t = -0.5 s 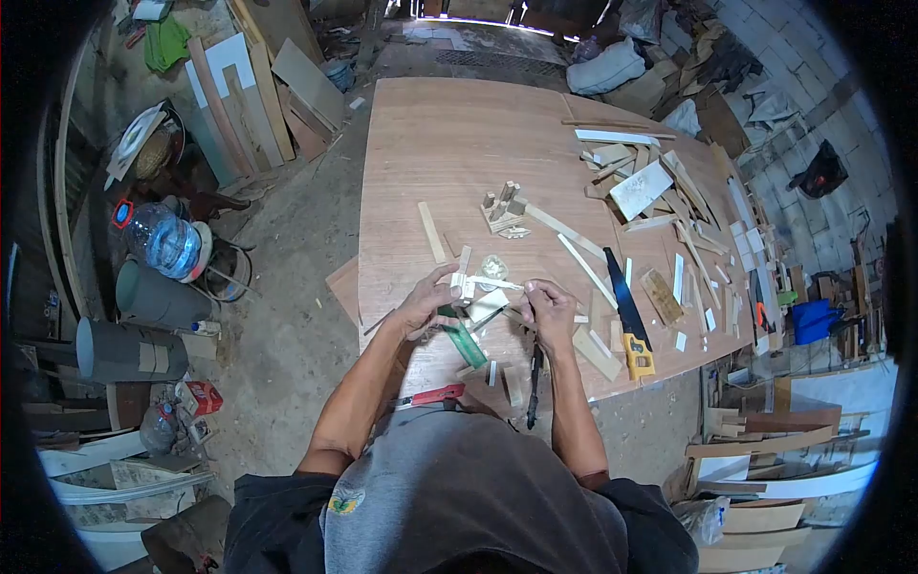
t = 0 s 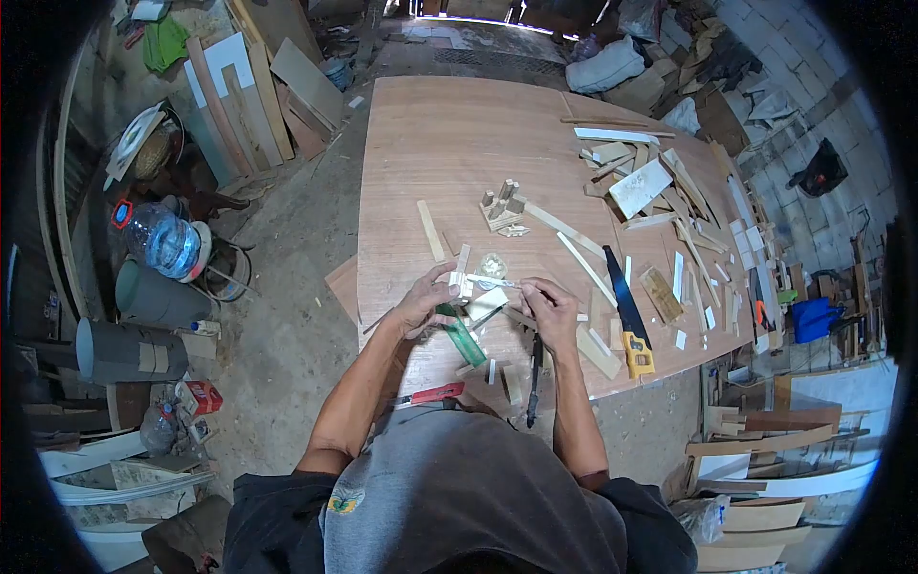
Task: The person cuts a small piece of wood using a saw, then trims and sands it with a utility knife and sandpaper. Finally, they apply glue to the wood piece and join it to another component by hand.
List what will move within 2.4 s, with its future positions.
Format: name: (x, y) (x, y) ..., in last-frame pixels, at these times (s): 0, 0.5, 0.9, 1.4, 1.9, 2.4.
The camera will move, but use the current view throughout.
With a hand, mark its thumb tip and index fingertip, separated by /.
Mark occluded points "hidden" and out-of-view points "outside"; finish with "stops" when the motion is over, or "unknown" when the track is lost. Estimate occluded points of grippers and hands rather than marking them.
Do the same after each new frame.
thin wooden glue applicator stick: (495, 281) (495, 284) (496, 281) (488, 285) (484, 293) (483, 300)
left hand: (459, 289)/(459, 266) (458, 289)/(458, 266) (458, 290)/(458, 268) (463, 290)/(449, 264) (462, 286)/(442, 260) (461, 287)/(439, 262)
right hand: (526, 288)/(520, 284) (526, 291)/(520, 287) (526, 288)/(522, 282) (516, 301)/(512, 286) (508, 321)/(501, 306) (508, 321)/(505, 310)

